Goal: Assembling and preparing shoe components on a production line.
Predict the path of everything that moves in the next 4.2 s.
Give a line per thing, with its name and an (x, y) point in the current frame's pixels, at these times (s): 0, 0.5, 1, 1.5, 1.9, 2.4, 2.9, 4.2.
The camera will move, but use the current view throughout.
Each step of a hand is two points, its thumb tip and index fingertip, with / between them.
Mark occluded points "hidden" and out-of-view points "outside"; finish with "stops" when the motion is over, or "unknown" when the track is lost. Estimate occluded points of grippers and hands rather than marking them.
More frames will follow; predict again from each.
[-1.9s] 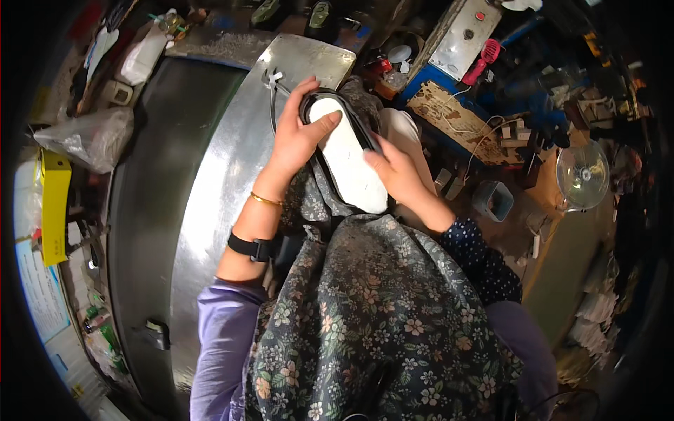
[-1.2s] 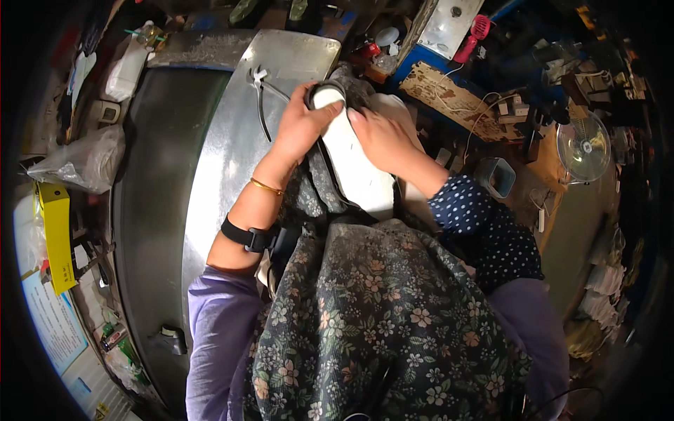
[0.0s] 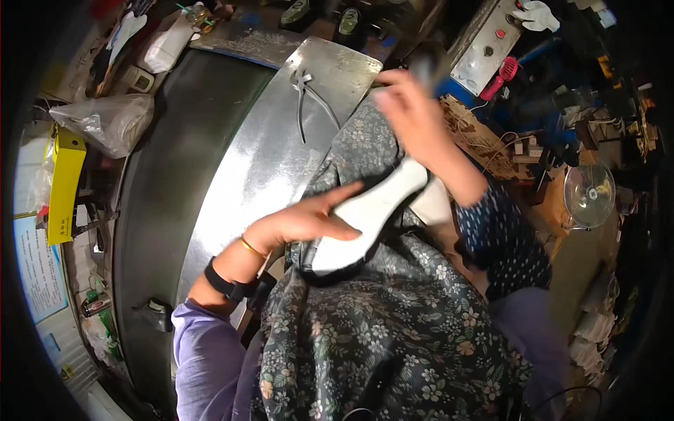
metal lasting pliers: (306, 97) (330, 104) (424, 208) (392, 205) (388, 216) (408, 236) (398, 117) (312, 97)
black shoe with white insole on a green last: (363, 223) (378, 224) (376, 217) (376, 210) (376, 213) (380, 216) (368, 214) (605, 108)
left hand: (361, 228)/(358, 188) (371, 240)/(371, 196) (362, 208)/(353, 200) (365, 228)/(358, 194) (375, 194)/(377, 204) (389, 210)/(370, 195) (346, 241)/(352, 200) (361, 217)/(371, 197)
right hand: (378, 110)/(384, 93) (327, 111)/(328, 117) (431, 239)/(433, 240) (400, 226)/(415, 222) (397, 231)/(407, 224) (424, 253)/(431, 245) (394, 146)/(400, 153) (593, 147)/(618, 119)

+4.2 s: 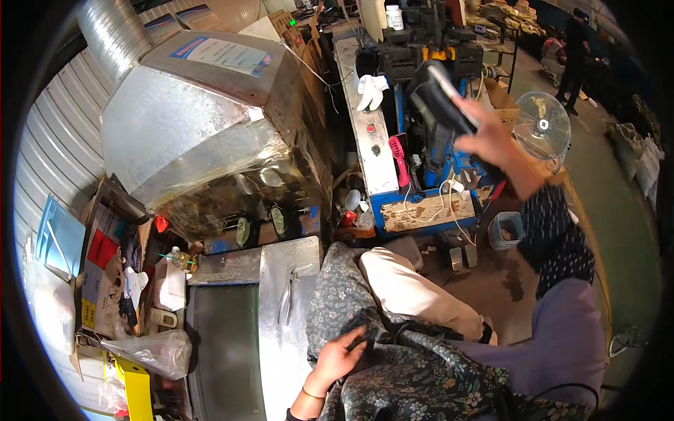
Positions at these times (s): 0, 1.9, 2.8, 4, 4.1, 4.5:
black shoe with white insole on a green last: (444, 103) hidden (459, 88) stops
black shoe with white insole on a green last: hidden outside (240, 366) (358, 318) stops
left hand: (364, 347)/(362, 330) outside (263, 368)/(257, 357) (330, 298)/(314, 280) (335, 301)/(321, 283) (339, 292)/(327, 281)
right hand: (463, 144)/(456, 96) (438, 122)/(429, 114) (315, 271)/(309, 256) (364, 305)/(366, 304) (367, 298)/(373, 304) (351, 297)/(366, 295)

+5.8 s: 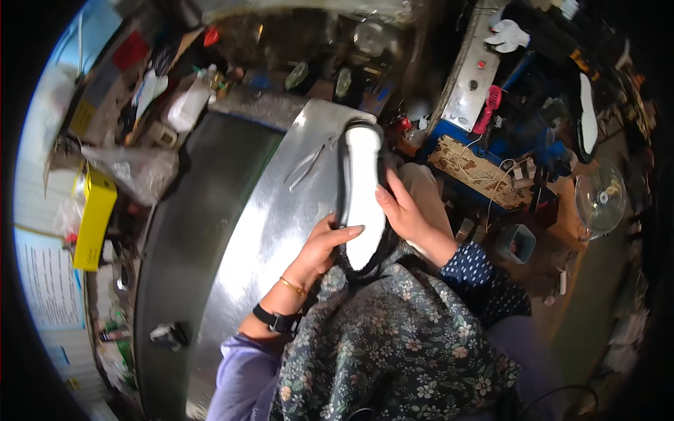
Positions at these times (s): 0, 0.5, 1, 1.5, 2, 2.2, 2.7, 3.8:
black shoe with white insole on a green last: (584, 116) (587, 115) (537, 123) (382, 261) (386, 108) (358, 88) (347, 84) (347, 84)
black shoe with white insole on a green last: (363, 198) (294, 207) (308, 198) (308, 198) (299, 189) (300, 191) (299, 186) (596, 102)
left hand: (355, 231)/(360, 217) (293, 265)/(281, 237) (363, 181)/(367, 167) (393, 269)/(390, 223) (307, 221)/(278, 201) (304, 223)/(278, 204) (302, 215)/(280, 197) (369, 251)/(368, 237)
right hand: (379, 186)/(381, 166) (571, 122)/(591, 107) (489, 195)/(525, 148) (410, 282)/(394, 239) (382, 112)/(398, 89) (344, 91)/(360, 74) (415, 217)/(424, 194) (585, 133)/(599, 108)

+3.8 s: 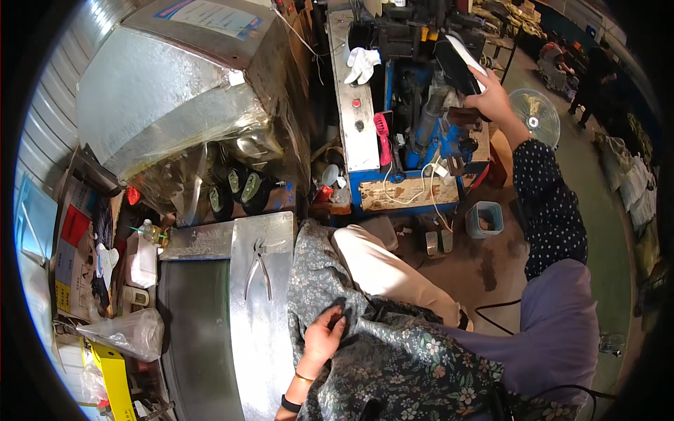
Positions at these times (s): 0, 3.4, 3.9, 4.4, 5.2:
black shoe with white insole on a green last: (461, 65) hidden hidden (463, 71) (362, 311)

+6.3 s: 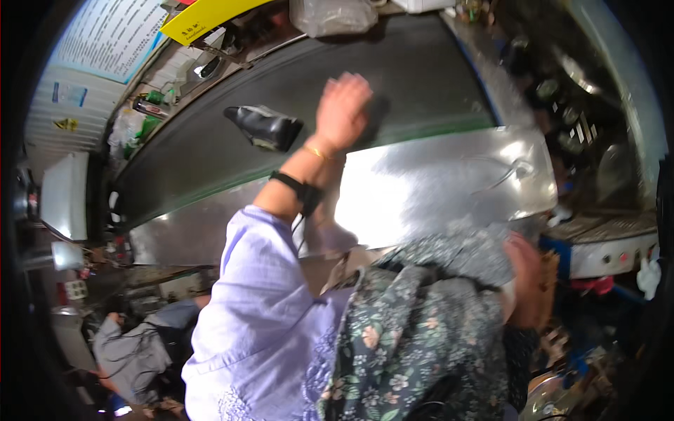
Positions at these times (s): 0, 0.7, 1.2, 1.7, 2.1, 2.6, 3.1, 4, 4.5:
black shoe with white insole on a green last: (265, 126) (391, 148) (489, 309) (505, 300) (506, 317) (497, 310) (497, 309) (492, 288) (498, 281)
left hand: (360, 112)/(367, 93) (378, 145)/(392, 140) (488, 266)/(510, 228) (534, 265)/(555, 229) (510, 267)/(530, 235) (502, 245)/(518, 213) (510, 243)/(520, 224) (512, 244)/(523, 223) (509, 226)/(497, 230)
right hand: (511, 246)/(511, 239) (559, 265)/(561, 249) (506, 282)/(509, 274) (542, 274)/(542, 267) (518, 251)/(531, 229) (514, 243)/(523, 226) (501, 272)/(524, 262) (502, 257)/(501, 249) (492, 273)/(508, 262)

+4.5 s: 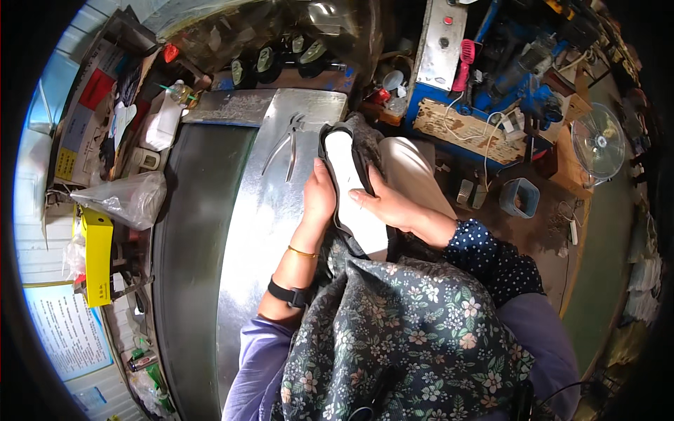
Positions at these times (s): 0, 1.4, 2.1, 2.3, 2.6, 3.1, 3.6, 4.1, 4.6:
metal lasting pliers: (286, 142) (285, 145) (325, 133) (420, 123) (443, 213) (434, 205) (458, 212) (426, 182) (299, 128)
black shoe with white insole on a green last: (355, 192) (351, 249) (384, 225) (393, 219) (396, 221) (401, 212) (404, 219) (361, 223) (283, 206)
left hand: (318, 160)/(330, 170) (378, 226)/(369, 210) (396, 226)/(395, 183) (401, 227)/(396, 183) (409, 219)/(399, 182) (415, 213)/(405, 176) (430, 203)/(416, 178) (391, 200)/(378, 194) (308, 212)/(305, 195)
right hand: (351, 193)/(369, 167) (281, 163)/(286, 154) (314, 141)/(315, 145) (432, 161)/(434, 167) (459, 237)/(459, 236) (448, 214)/(451, 208) (467, 238)/(477, 230) (434, 203)/(442, 209) (315, 148)/(312, 135)

